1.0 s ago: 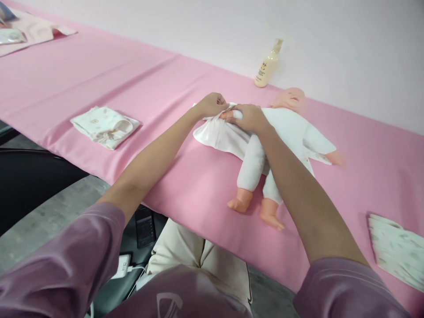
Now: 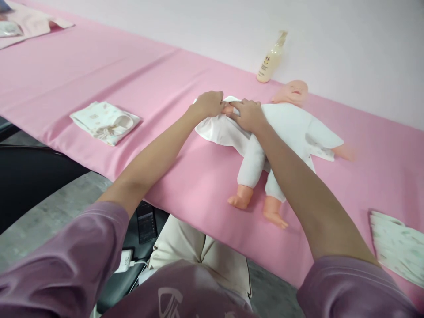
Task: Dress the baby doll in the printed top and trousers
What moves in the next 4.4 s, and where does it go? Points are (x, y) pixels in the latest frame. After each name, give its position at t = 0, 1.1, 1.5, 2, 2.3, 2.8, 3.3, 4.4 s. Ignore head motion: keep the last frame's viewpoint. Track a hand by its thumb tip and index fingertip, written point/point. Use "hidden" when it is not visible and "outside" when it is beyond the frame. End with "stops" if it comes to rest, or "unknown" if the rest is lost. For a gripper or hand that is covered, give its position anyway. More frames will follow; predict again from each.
baby doll: (281, 135) (280, 135) (275, 135) (273, 131) (272, 129) (270, 126) (253, 122) (250, 129)
white printed baby top: (232, 133) (232, 132) (234, 132) (237, 134) (237, 134) (259, 141) (269, 149) (262, 150)
left hand: (225, 105)/(221, 104) (228, 108)/(225, 108) (230, 107)/(226, 108) (235, 112)/(236, 104) (234, 111)/(238, 105) (238, 106)/(238, 103) (242, 99)/(237, 100) (218, 98)/(216, 104)
right hand: (227, 110)/(230, 104) (228, 105)/(238, 101) (248, 99)/(251, 98) unknown

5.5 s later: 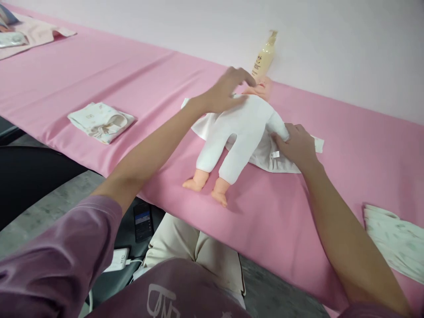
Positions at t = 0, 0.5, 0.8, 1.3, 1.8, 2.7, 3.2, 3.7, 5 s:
baby doll: (241, 125) (242, 116) (248, 110) (243, 106) (245, 108) (237, 112) (248, 112) (266, 112) (266, 112)
white printed baby top: (255, 148) (255, 148) (255, 148) (257, 144) (256, 146) (249, 145) (258, 144) (251, 139) (251, 134)
left hand: (247, 98)/(253, 91) (277, 130)/(289, 121) (283, 114)/(299, 103) (304, 121)/(293, 116) (286, 124)/(286, 119) (273, 129)/(275, 128) (277, 115)/(293, 106) (231, 87)/(229, 86) (221, 106)/(212, 105)
right hand: (273, 134)/(280, 127) (290, 136)/(291, 126) (285, 132)/(286, 131) (285, 135)/(285, 135) (297, 133)/(302, 136) (290, 134)/(289, 133) (281, 129)/(282, 132) (294, 120)/(294, 121) (302, 126)/(306, 129)

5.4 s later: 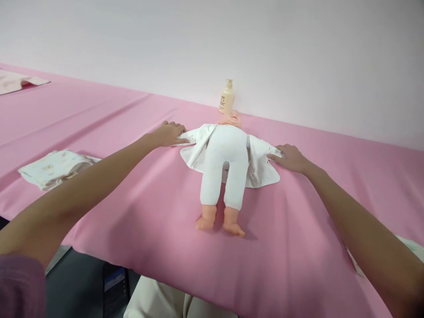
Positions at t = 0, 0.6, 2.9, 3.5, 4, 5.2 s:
left hand: (191, 140)/(185, 134) (202, 183)/(198, 180) (195, 122)/(190, 123) (184, 150)/(180, 152) (182, 145)/(178, 153) (200, 137)/(198, 135)
right hand: (267, 155)/(273, 149) (251, 192)/(250, 189) (269, 143)/(274, 149) (284, 166)/(283, 171) (279, 169)/(279, 169) (258, 152)/(259, 142)

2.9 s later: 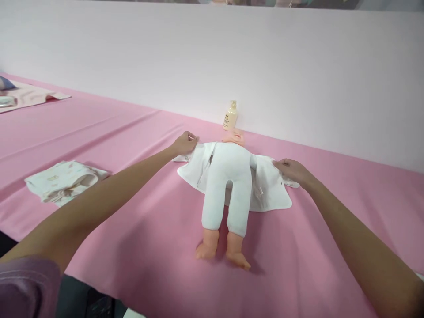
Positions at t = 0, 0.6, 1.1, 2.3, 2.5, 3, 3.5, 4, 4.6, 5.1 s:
left hand: (199, 139)/(194, 139) (187, 164)/(183, 166) (185, 160)/(181, 167) (203, 152)/(202, 150) (204, 152)/(202, 150) (195, 148)/(192, 148) (178, 149)/(173, 152) (181, 150)/(175, 155) (174, 148)/(170, 147) (200, 175)/(208, 173)
right hand: (272, 162)/(277, 168) (289, 186)/(288, 192) (283, 189)/(284, 189) (261, 170)/(262, 160) (262, 169)/(264, 161) (268, 165)/(270, 166) (293, 177)/(298, 179) (286, 177)/(289, 182) (301, 184)/(308, 176) (271, 176)/(271, 161)

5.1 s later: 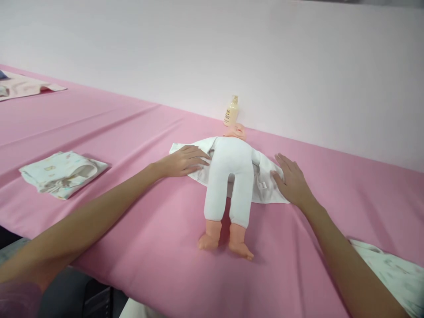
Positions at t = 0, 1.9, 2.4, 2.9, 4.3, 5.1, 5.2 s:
green-printed baby trousers: (394, 272) outside outside hidden (260, 173) (276, 177) (286, 171)
left hand: (202, 168)/(210, 167) outside/(416, 272) outside unknown
right hand: (272, 170)/(272, 156) outside unknown

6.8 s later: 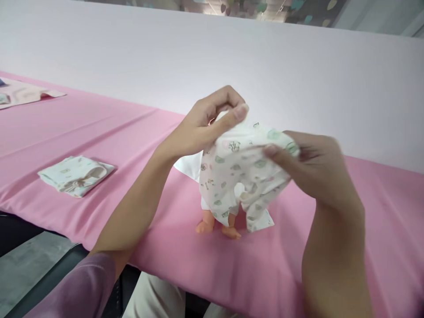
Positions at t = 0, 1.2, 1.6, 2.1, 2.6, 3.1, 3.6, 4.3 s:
green-printed baby trousers: (242, 170) (245, 165) (225, 178) (238, 191) (249, 208) (235, 210) (210, 230) (208, 232)
left hand: (257, 114)/(241, 120) (223, 164)/(222, 155) (229, 158)/(227, 156) (240, 175)/(238, 172) (231, 209)/(230, 198) (221, 220)/(230, 206) (206, 231)/(206, 217) (192, 232)/(197, 222)
right hand: (259, 147)/(277, 166) (247, 171)/(244, 149) (235, 187)/(222, 172) (250, 202)/(228, 184) (275, 253)/(249, 230) (241, 229)/(226, 204) (217, 224)/(216, 219) (218, 230)/(214, 216)

